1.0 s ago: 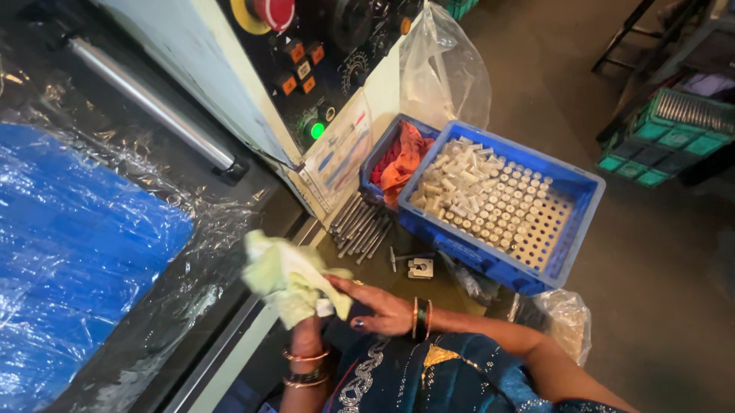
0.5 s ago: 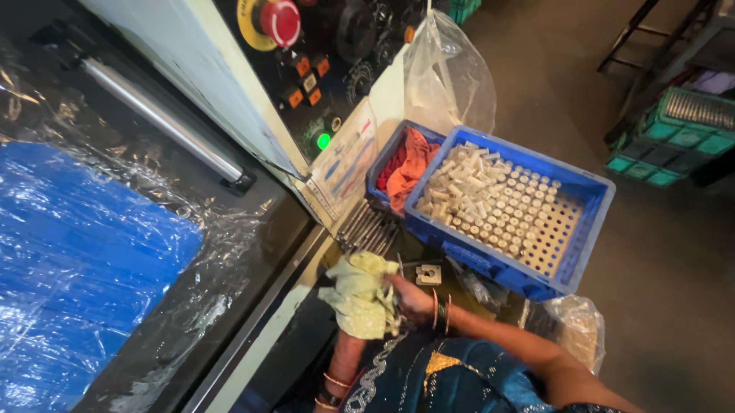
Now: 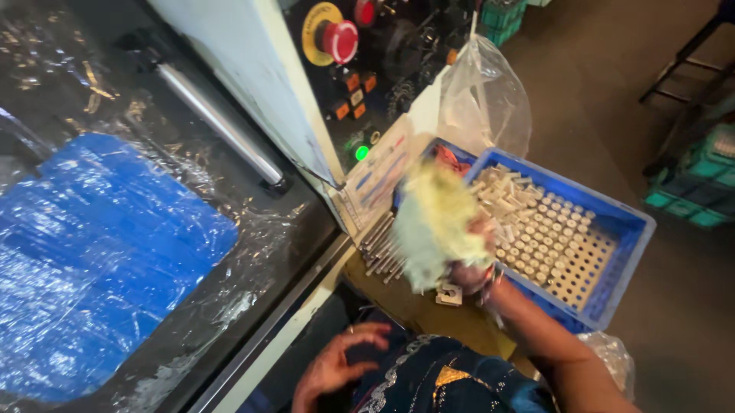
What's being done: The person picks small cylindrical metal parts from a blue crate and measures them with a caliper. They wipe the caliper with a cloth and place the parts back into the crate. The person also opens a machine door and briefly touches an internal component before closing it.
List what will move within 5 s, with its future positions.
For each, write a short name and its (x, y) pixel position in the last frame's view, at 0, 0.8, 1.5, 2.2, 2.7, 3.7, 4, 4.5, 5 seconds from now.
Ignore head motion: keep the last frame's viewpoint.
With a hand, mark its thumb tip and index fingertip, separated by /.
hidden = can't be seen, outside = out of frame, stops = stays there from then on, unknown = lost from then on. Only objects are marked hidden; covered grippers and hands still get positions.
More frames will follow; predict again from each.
pale green cloth: (436, 225) (446, 154) stops
sliding machine door with window and steel handle: (144, 224) (144, 224) (135, 212) (54, 288) outside outside outside hidden hidden
slim steel shaft: hidden hidden hidden hidden (134, 250) (134, 250) (134, 266) (142, 287) (382, 246)
left hand: (378, 370)/(384, 344) (329, 320)/(336, 303) (285, 149)/(276, 150) (221, 216)/(227, 223) (55, 332)/outside (118, 326)/(90, 329) (79, 298)/(78, 288) (123, 281)/(108, 280) (360, 246)/(359, 236)
right hand: (432, 240)/(440, 208) (501, 245)/(505, 237) (484, 256)/(497, 256) (489, 261)/(507, 246) (489, 250)/(505, 234) (391, 137)/(386, 143) (407, 145)/(407, 154) (420, 255)/(420, 243) (427, 272)/(418, 257)

